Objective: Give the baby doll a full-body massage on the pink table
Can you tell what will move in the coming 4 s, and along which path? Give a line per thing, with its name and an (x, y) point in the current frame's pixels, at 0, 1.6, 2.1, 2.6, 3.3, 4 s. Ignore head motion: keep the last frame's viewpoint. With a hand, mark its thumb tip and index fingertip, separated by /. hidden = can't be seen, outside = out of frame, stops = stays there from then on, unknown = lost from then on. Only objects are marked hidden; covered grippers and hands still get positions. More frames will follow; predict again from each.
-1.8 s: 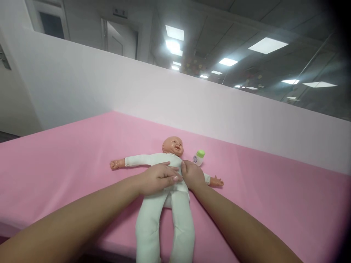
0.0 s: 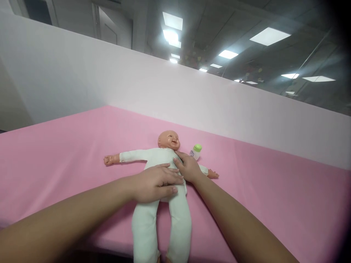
left hand: (179, 190)/(190, 185) (139, 159)/(145, 150) (139, 148)/(129, 143) (139, 148)/(130, 145) (131, 141)/(129, 138) (131, 138)/(131, 138)
right hand: (174, 159)/(172, 153) (188, 171)/(191, 171) (199, 170)/(207, 167) (205, 161)/(207, 158) (208, 159)/(207, 161) (212, 161)/(214, 164)

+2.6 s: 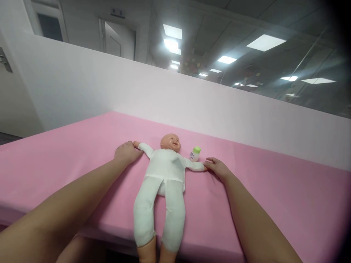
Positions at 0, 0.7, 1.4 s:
left hand: (142, 151)/(134, 148) (135, 144)/(132, 141) (135, 142)/(135, 141)
right hand: (204, 162)/(206, 160) (206, 160)/(206, 162) (210, 162)/(212, 164)

